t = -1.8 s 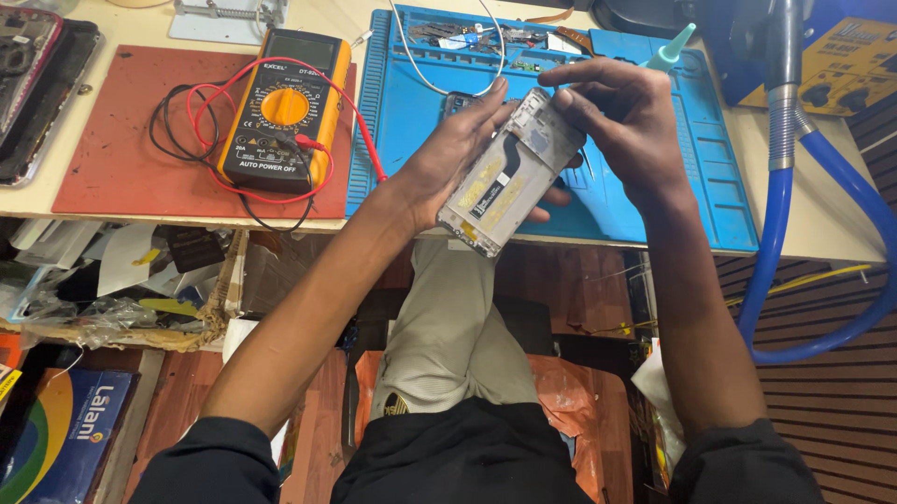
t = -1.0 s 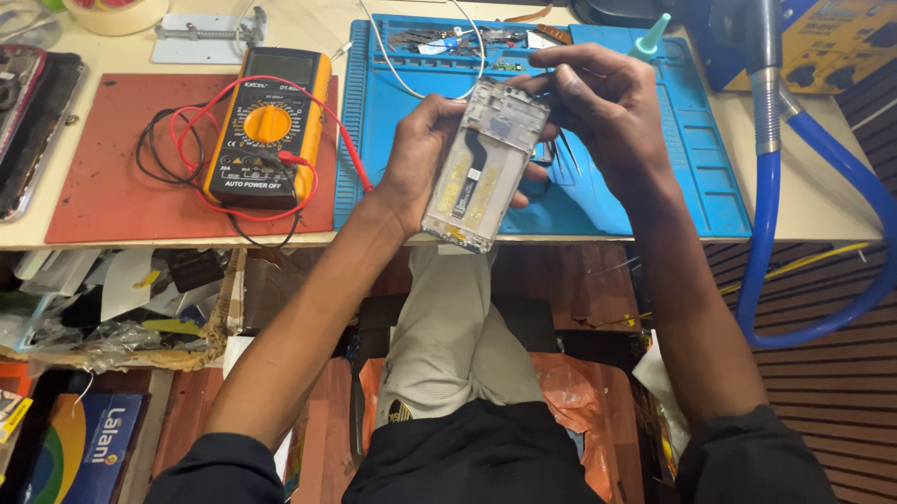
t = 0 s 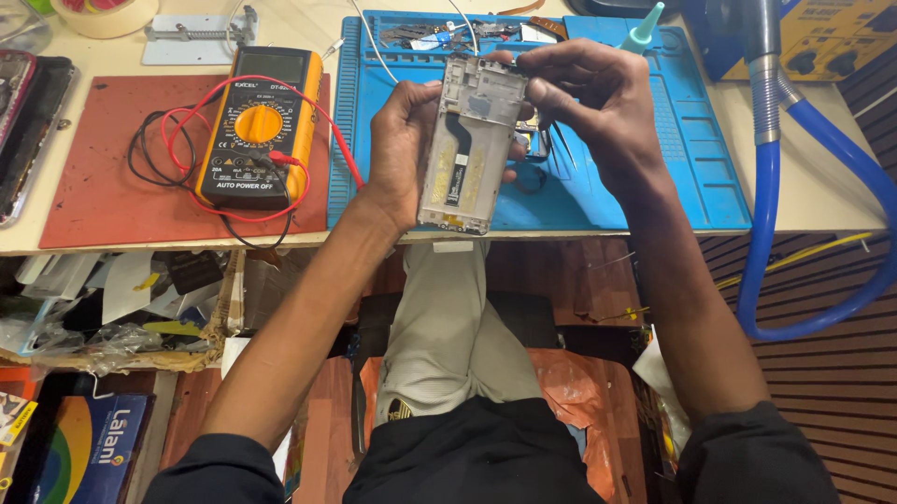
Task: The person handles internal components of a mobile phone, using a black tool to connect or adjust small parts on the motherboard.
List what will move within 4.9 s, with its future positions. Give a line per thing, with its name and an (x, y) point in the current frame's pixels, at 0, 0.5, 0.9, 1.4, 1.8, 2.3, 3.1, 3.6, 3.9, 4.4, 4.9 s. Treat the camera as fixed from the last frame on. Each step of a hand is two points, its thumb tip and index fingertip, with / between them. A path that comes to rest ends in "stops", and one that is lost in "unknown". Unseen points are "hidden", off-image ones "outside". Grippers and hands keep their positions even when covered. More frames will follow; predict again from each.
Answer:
phone screen assembly with gray metal frame: (472, 146) (475, 144) (471, 145) (471, 143) (462, 114) (432, 80) (452, 76) (489, 120) (489, 121) (473, 99) (483, 116)
left hand: (428, 81)/(507, 70) (437, 87)/(514, 93) (429, 81)/(511, 85) (430, 83)/(506, 84) (415, 58)/(479, 48) (359, 53)/(447, 32) (404, 56)/(463, 32) (460, 93)/(500, 86) (468, 101)/(499, 83) (429, 68)/(492, 71) (494, 113)/(472, 39)
right hand: (530, 91)/(525, 64) (527, 82)/(535, 67) (528, 80)/(531, 70) (522, 84)/(530, 62) (501, 94)/(505, 60) (488, 119)/(495, 92) (523, 70)/(516, 79) (503, 99)/(497, 61) (497, 99)/(497, 82) (511, 130)/(517, 116) (502, 132)/(504, 105)

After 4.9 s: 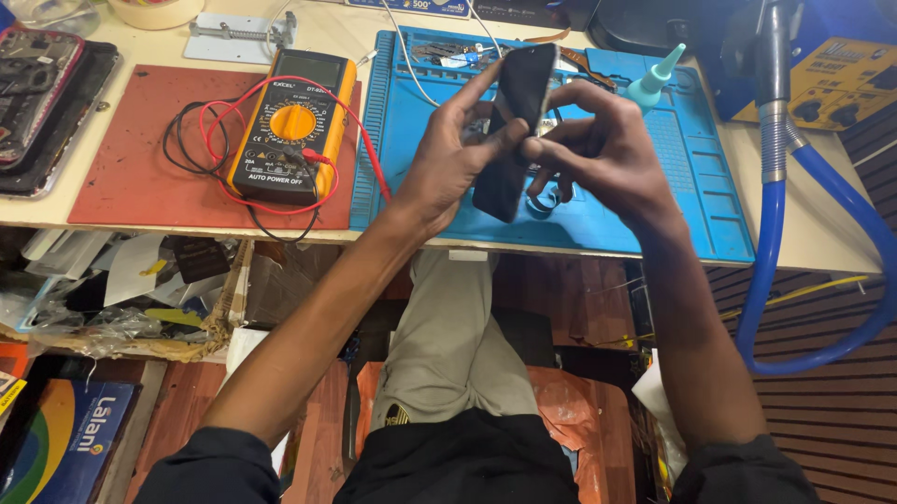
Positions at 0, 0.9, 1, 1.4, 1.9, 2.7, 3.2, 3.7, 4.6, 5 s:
phone screen assembly with gray metal frame: (514, 132) (521, 145) (520, 142) (523, 134) (529, 104) (517, 105) (517, 114) (518, 114) (527, 115) (526, 122)
left hand: (525, 130)/(508, 59) (493, 105)/(509, 90) (489, 103)/(508, 88) (487, 104)/(508, 103) (490, 92)/(515, 74) (472, 89)/(526, 90) (475, 88)/(530, 108) (486, 90)/(542, 110) (486, 93)/(546, 106) (489, 91)/(553, 111)
right hand: (533, 148)/(535, 123) (555, 150)/(545, 139) (559, 136)/(553, 136) (565, 114)/(554, 127) (572, 87)/(554, 95) (560, 94)/(566, 56) (553, 109)/(563, 69) (556, 107)/(568, 67) (563, 104)/(572, 62) (560, 106)/(565, 67)

